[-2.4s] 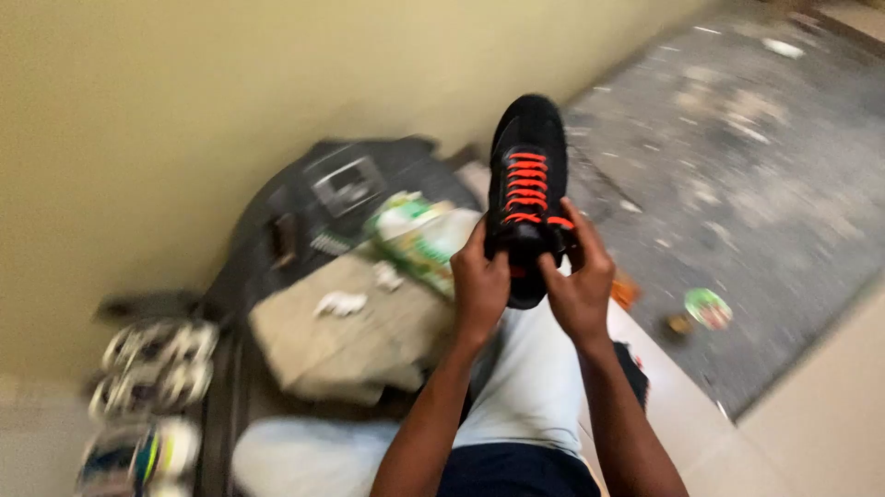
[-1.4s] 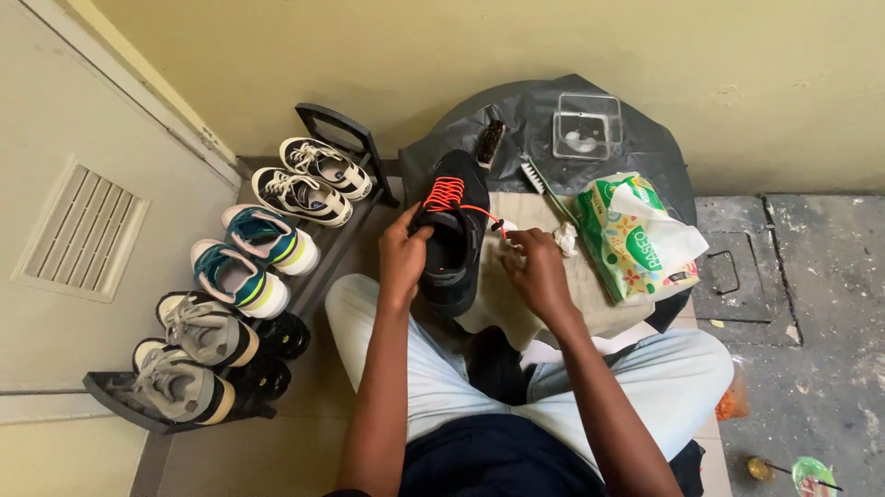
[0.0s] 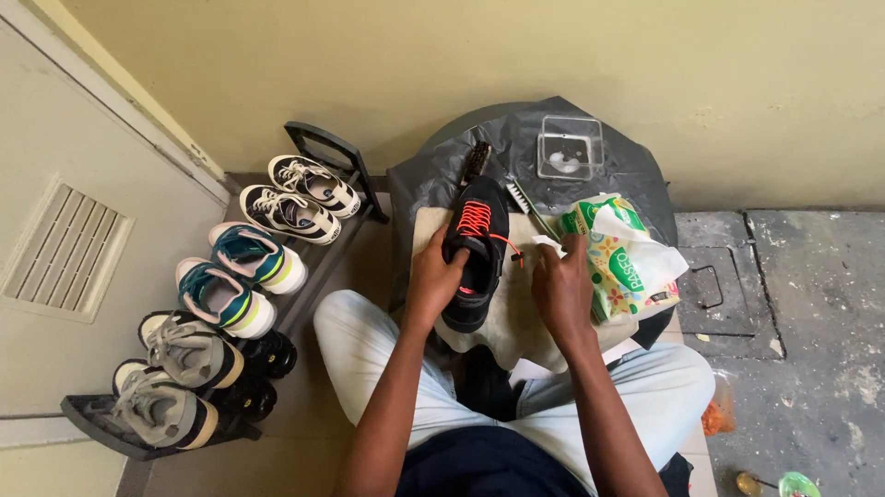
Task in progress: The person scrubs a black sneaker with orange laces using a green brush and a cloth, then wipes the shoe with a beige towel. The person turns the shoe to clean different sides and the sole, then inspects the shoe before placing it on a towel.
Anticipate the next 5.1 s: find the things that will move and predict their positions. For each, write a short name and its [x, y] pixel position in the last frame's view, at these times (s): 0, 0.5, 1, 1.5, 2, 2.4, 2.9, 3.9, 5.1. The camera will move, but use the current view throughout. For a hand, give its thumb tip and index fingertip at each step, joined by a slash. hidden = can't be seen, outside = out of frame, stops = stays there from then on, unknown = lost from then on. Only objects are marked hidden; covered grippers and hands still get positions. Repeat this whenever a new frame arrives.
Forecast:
black sneaker with orange laces: [474, 248] [480, 243] [479, 246] [476, 249] [498, 230] [502, 234] [483, 232] [471, 223] [477, 217]
green scrubbing brush: [530, 208] [527, 199] [576, 147] [568, 153] [570, 156] [568, 156] [564, 154] [518, 252] [519, 269]
left hand: [466, 248]/[447, 225] [488, 247]/[459, 203] [473, 239]/[466, 234] [472, 236]/[470, 244] [479, 215]/[484, 221] [466, 206]/[482, 219] [460, 199]/[470, 215] [461, 224]/[457, 260] [475, 229]/[472, 263]
right hand: [542, 262]/[539, 252] [542, 217]/[544, 211] [597, 172]/[589, 163] [585, 162]/[588, 161] [585, 168]/[591, 161] [582, 168]/[586, 162] [581, 164]/[584, 161] [498, 280]/[506, 249] [502, 306]/[509, 270]

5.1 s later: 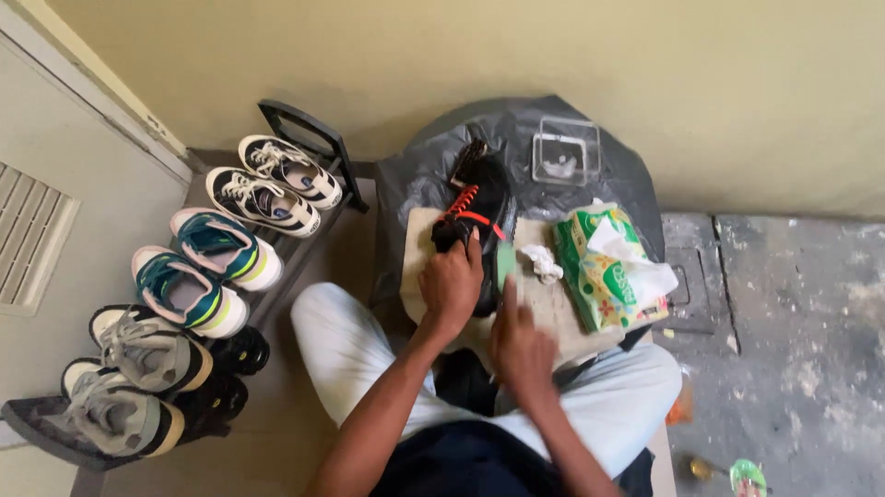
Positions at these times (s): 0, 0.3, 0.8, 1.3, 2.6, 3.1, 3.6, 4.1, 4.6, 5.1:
green scrubbing brush: [506, 268] [508, 265] [509, 278] [513, 288] [509, 162] [508, 160] [523, 202] [511, 289] [516, 295] [517, 287]
left hand: [475, 236]/[470, 271] [477, 235]/[471, 264] [479, 235]/[468, 260] [483, 236]/[474, 263] [479, 236]/[470, 264] [481, 235]/[472, 264] [484, 236]/[475, 264] [485, 238]/[474, 267] [487, 237]/[488, 271] [483, 239]/[484, 267]
right hand: [501, 317]/[510, 281] [501, 317]/[509, 280] [508, 333]/[512, 292] [506, 347]/[513, 303] [511, 175]/[506, 174] [510, 177]/[510, 184] [526, 238]/[525, 213] [508, 336]/[515, 301] [504, 344]/[516, 308] [502, 334]/[518, 298]

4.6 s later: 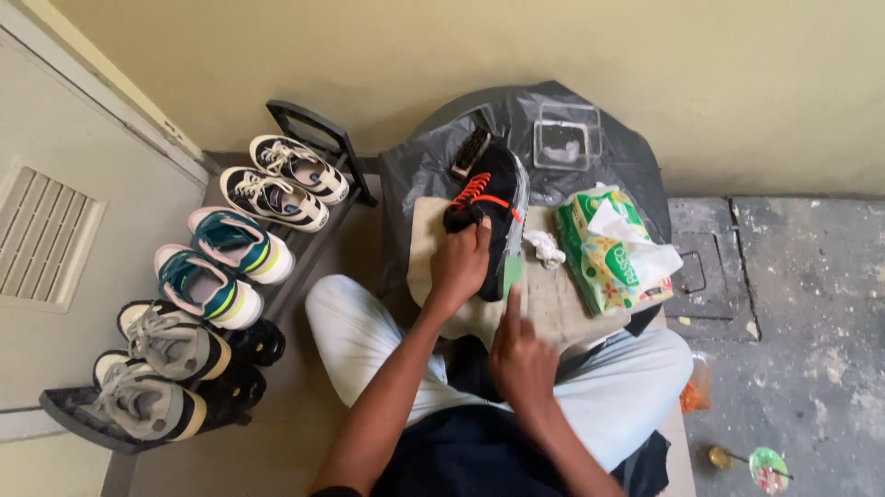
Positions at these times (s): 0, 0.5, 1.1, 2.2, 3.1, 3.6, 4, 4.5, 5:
green scrubbing brush: [513, 276] [514, 268] [526, 225] [526, 202] [527, 258] [536, 191] [516, 298] [524, 301] [551, 291]
left hand: [483, 220]/[486, 254] [479, 223]/[482, 251] [480, 223]/[483, 249] [479, 225]/[482, 255] [485, 224]/[487, 254] [488, 245]/[476, 244] [495, 249]/[481, 267] [496, 244]/[493, 239] [491, 207]/[493, 230]
right hand: [503, 325]/[513, 289] [501, 315]/[516, 280] [511, 269]/[525, 235] [519, 243]/[528, 214] [518, 305]/[529, 269] [528, 226]/[535, 200] [508, 350]/[522, 311] [510, 353]/[522, 316] [537, 346]/[547, 306]

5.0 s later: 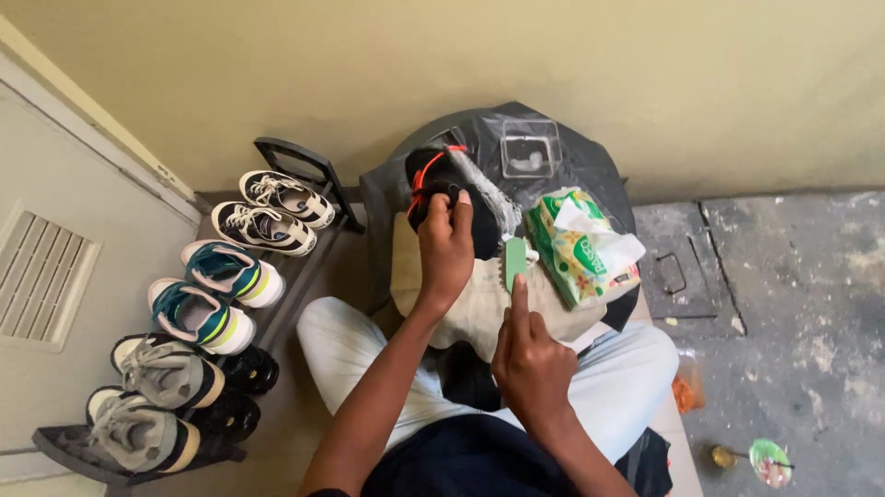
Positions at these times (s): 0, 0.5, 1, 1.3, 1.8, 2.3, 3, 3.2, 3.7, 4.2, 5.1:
black sneaker with orange laces: [467, 203] [460, 202] [473, 214] [467, 228] [463, 242] [462, 231] [460, 246] stops
green scrubbing brush: [516, 265] [502, 252] [534, 192] [518, 200] [497, 220] [497, 202] [486, 227] [481, 254] [489, 221] [491, 251] [487, 187]
left hand: [458, 197]/[462, 218] [434, 178]/[446, 205] [476, 180]/[471, 193] [453, 169]/[464, 173] [447, 169]/[451, 173] [464, 165]/[453, 177] [450, 171]/[437, 188] [458, 170]/[443, 187] [459, 195]/[448, 202] [464, 198]/[454, 211] [461, 195]/[449, 201]
right hand: [509, 317]/[513, 278] [499, 302]/[499, 266] [524, 250]/[530, 209] [511, 254]/[519, 216] [493, 265]/[496, 232] [492, 249]/[494, 214] [490, 271]/[485, 237] [484, 294]/[484, 260] [488, 251]/[493, 231] [494, 280]/[494, 261] [501, 225]/[493, 192]

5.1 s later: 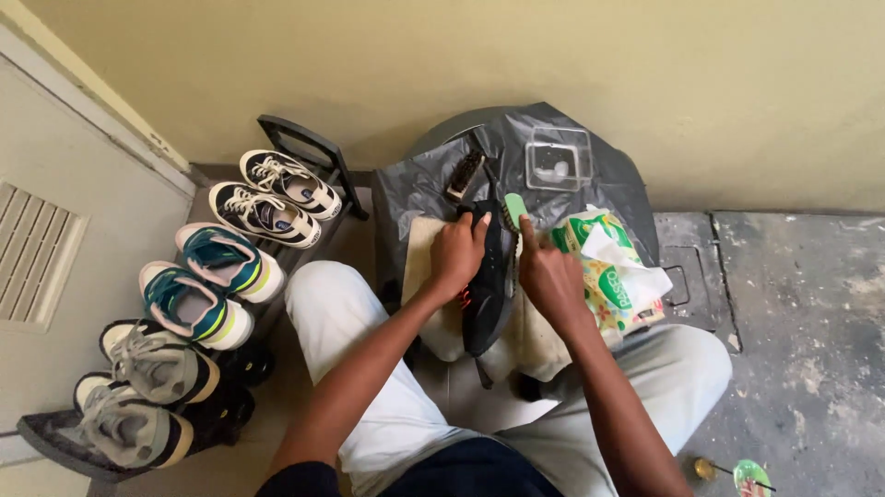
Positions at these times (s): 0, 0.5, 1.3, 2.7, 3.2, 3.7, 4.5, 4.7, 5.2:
black sneaker with orange laces: [487, 276] [491, 278] [493, 280] [495, 280] [491, 277] [490, 278] [495, 277] [512, 277] [538, 235]
green scrubbing brush: [517, 213] [522, 236] [523, 210] [513, 192] [512, 313] [568, 146] [585, 139] [615, 156] [664, 225]
left hand: [487, 218]/[472, 219] [495, 218]/[482, 232] [489, 219]/[476, 220] [488, 221]/[475, 218] [486, 218]/[474, 237] [489, 222]/[476, 237] [489, 272]/[476, 235] [519, 261]/[498, 251] [507, 240]/[494, 212]
right hand: [528, 256]/[522, 219] [540, 289]/[526, 242] [542, 260]/[528, 213] [540, 237]/[518, 199] [550, 373]/[523, 320] [573, 164]/[569, 150] [588, 156]/[587, 158] [627, 168]/[622, 165] [672, 265]/[683, 232]

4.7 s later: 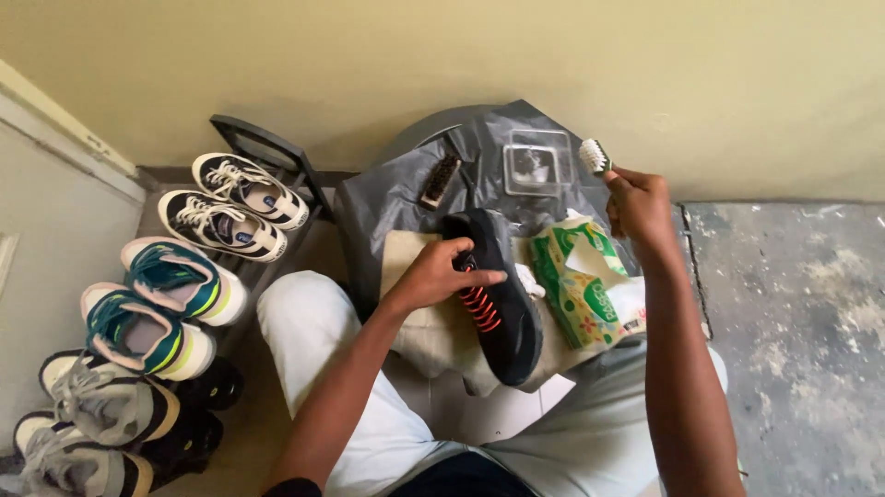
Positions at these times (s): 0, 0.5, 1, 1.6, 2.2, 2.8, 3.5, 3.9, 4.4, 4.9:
black sneaker with orange laces: [494, 297] [522, 256] [505, 253] [507, 240] [509, 230] [497, 243] [475, 241] [480, 253] [508, 267] [495, 248]
green scrubbing brush: [597, 162] [658, 248] [611, 254] [615, 237] [559, 255] [519, 276] [504, 317] [510, 251] [546, 197] [543, 205]
left hand: [501, 280]/[478, 267] [489, 264]/[473, 231] [475, 254]/[463, 233] [464, 242]/[461, 231] [477, 239]/[504, 224] [445, 244]/[489, 235] [415, 240]/[455, 237] [422, 237]/[474, 234] [467, 257]/[511, 251] [500, 323]/[505, 278]
right hand: [610, 175]/[604, 170] [666, 290]/[678, 255] [611, 309]/[620, 276] [611, 290]/[623, 258] [555, 302]/[568, 269] [520, 321]/[528, 295] [509, 362]/[506, 330] [525, 296]/[517, 268] [567, 237]/[556, 208] [571, 252]/[553, 222]

